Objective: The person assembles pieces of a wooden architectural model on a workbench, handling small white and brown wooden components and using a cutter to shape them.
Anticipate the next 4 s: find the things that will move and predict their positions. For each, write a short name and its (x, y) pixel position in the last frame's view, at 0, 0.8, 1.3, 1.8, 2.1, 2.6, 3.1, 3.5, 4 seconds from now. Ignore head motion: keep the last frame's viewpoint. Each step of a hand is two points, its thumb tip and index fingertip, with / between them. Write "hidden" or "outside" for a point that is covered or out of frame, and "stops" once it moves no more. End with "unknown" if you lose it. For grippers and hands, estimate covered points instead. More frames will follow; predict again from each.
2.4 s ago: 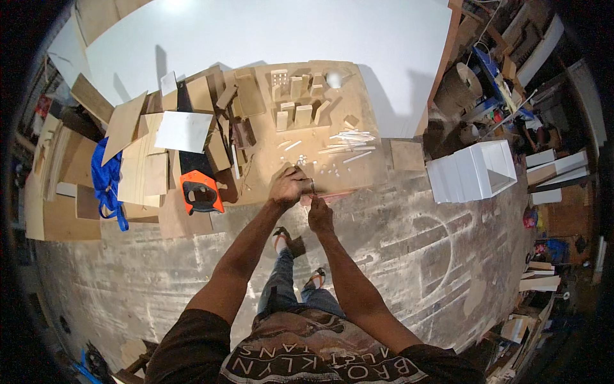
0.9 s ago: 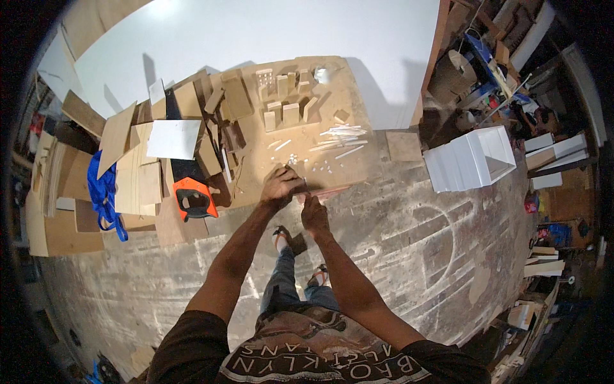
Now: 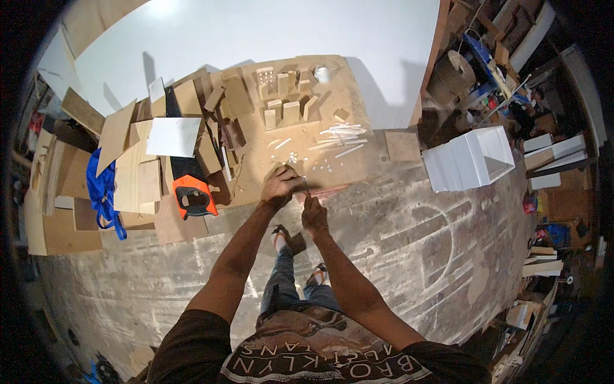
red-handled utility cutter: (308, 194) (302, 194) (306, 193) (306, 190) (303, 182) (318, 182) (311, 170) (328, 171) (309, 171)
left hand: (296, 186)/(301, 181) (292, 187)/(298, 181) (295, 186)/(300, 179) (297, 186)/(302, 179) (298, 187)/(299, 181) (289, 180)/(292, 177) (286, 181)/(290, 176) (288, 182)/(291, 179) (295, 182)/(296, 180)
right hand: (304, 198)/(308, 201) (300, 200)/(305, 206) (302, 201)/(306, 201) (304, 196)/(309, 201) (302, 186)/(306, 192) (310, 184)/(316, 179) (308, 173)/(313, 176) (320, 174)/(327, 177) (309, 173)/(310, 170)

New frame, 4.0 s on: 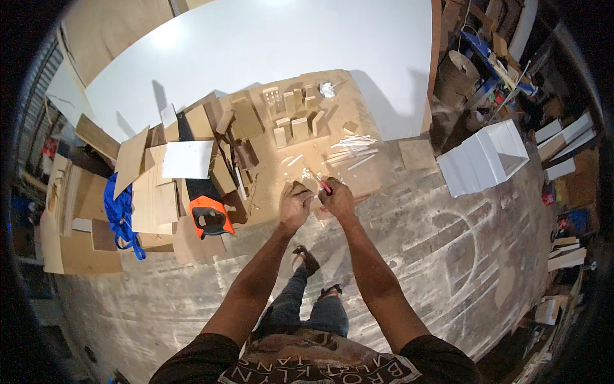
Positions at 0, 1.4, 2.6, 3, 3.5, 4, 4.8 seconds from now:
red-handled utility cutter: (324, 185) (324, 189) (329, 208) (320, 209) (318, 209) (319, 208) (320, 203)
right hand: (324, 188)/(326, 184) (325, 195)/(324, 188) (327, 213)/(327, 217) (320, 214)/(320, 221) (317, 213)/(319, 222) (318, 212)/(321, 222) (320, 210)/(322, 215)

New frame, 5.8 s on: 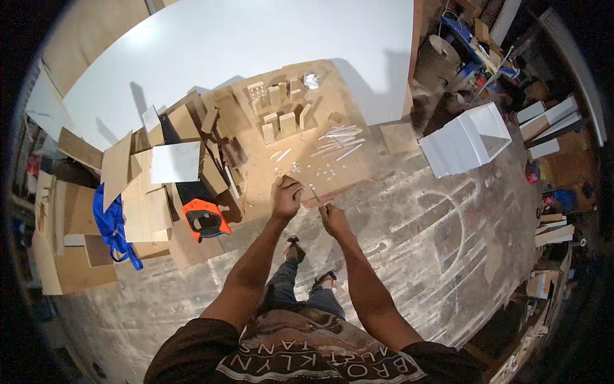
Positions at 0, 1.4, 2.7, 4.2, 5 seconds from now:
red-handled utility cutter: (319, 202) (321, 236) (315, 199) (317, 196) (365, 273)
left hand: (301, 191)/(301, 188) (308, 186)/(309, 185) (309, 187)/(310, 186) (306, 189)/(308, 183) (271, 171)/(271, 166)
right hand: (321, 205)/(325, 211) (322, 239)/(320, 249) (313, 201)/(315, 208) (316, 199)/(317, 205) (364, 277)/(354, 285)

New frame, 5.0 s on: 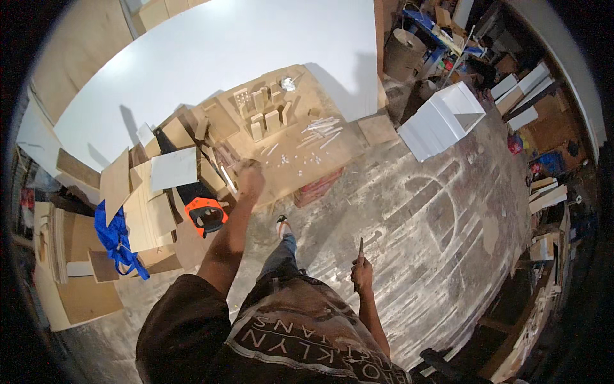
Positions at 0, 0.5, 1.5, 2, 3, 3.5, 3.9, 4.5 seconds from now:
red-handled utility cutter: (361, 250) (372, 244) (391, 198) (392, 192) (393, 196) (404, 193) (402, 184) (399, 176)
left hand: (257, 170)/(257, 165) (300, 176)/(296, 173) (311, 167)/(311, 163) (311, 166)/(312, 163) (311, 144)/(311, 139) (314, 132)/(317, 127) (322, 139)/(320, 137) (310, 127)/(309, 127)
right hand: (360, 252)/(353, 264) (372, 247)/(366, 259) (393, 200)/(389, 212) (393, 192)/(392, 207) (393, 197)/(393, 210) (405, 194)/(404, 207) (403, 186)/(404, 198) (401, 179)/(401, 191)

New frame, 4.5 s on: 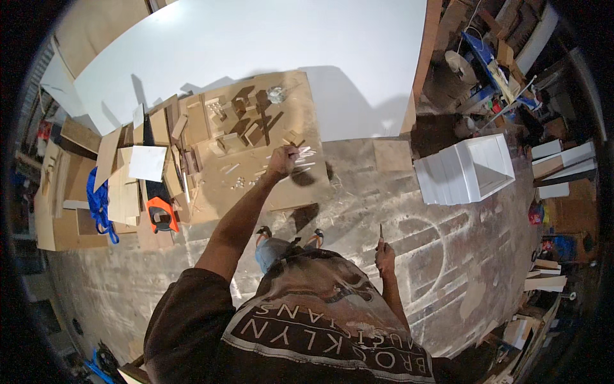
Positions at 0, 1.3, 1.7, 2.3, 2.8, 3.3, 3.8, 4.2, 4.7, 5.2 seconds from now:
red-handled utility cutter: (381, 235) (376, 255) (381, 260) (375, 239) (371, 235) (350, 264) (326, 287) (319, 283) (298, 269) (264, 221)
left hand: (296, 155)/(297, 154) (311, 168)/(313, 165) (316, 170)/(319, 164) (312, 163)/(314, 151) (237, 198)/(237, 196) (244, 201)/(248, 195) (253, 206)/(255, 202) (256, 201)/(260, 197) stops
right hand: (380, 239)/(377, 249) (374, 259)/(374, 269) (374, 262)/(373, 273) (372, 244)/(373, 254) (369, 239)/(369, 248) (345, 268)/(347, 276) (324, 290)/(322, 299) (315, 287)/(315, 295) (295, 270)/(298, 275) (260, 225)/(263, 234)

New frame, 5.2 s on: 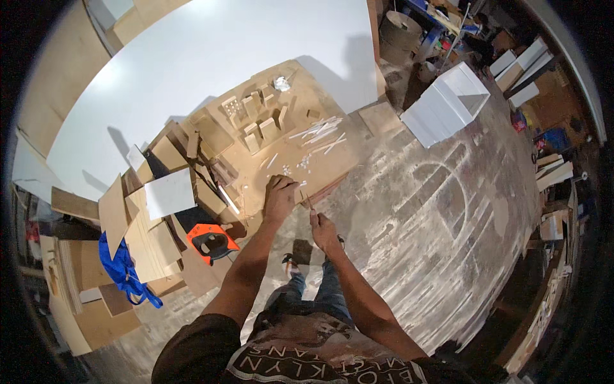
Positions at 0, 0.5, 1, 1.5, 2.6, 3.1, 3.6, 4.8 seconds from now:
red-handled utility cutter: (311, 206) (308, 197) (305, 196) (313, 193) (353, 205) (352, 260) (316, 213) (309, 200)
right hand: (311, 211)/(313, 221) (307, 202)/(310, 208) (304, 200)/(309, 206) (307, 194)/(312, 195) (339, 211)/(342, 212) (341, 265)/(343, 267) (313, 217)/(313, 223) (306, 202)/(307, 211)

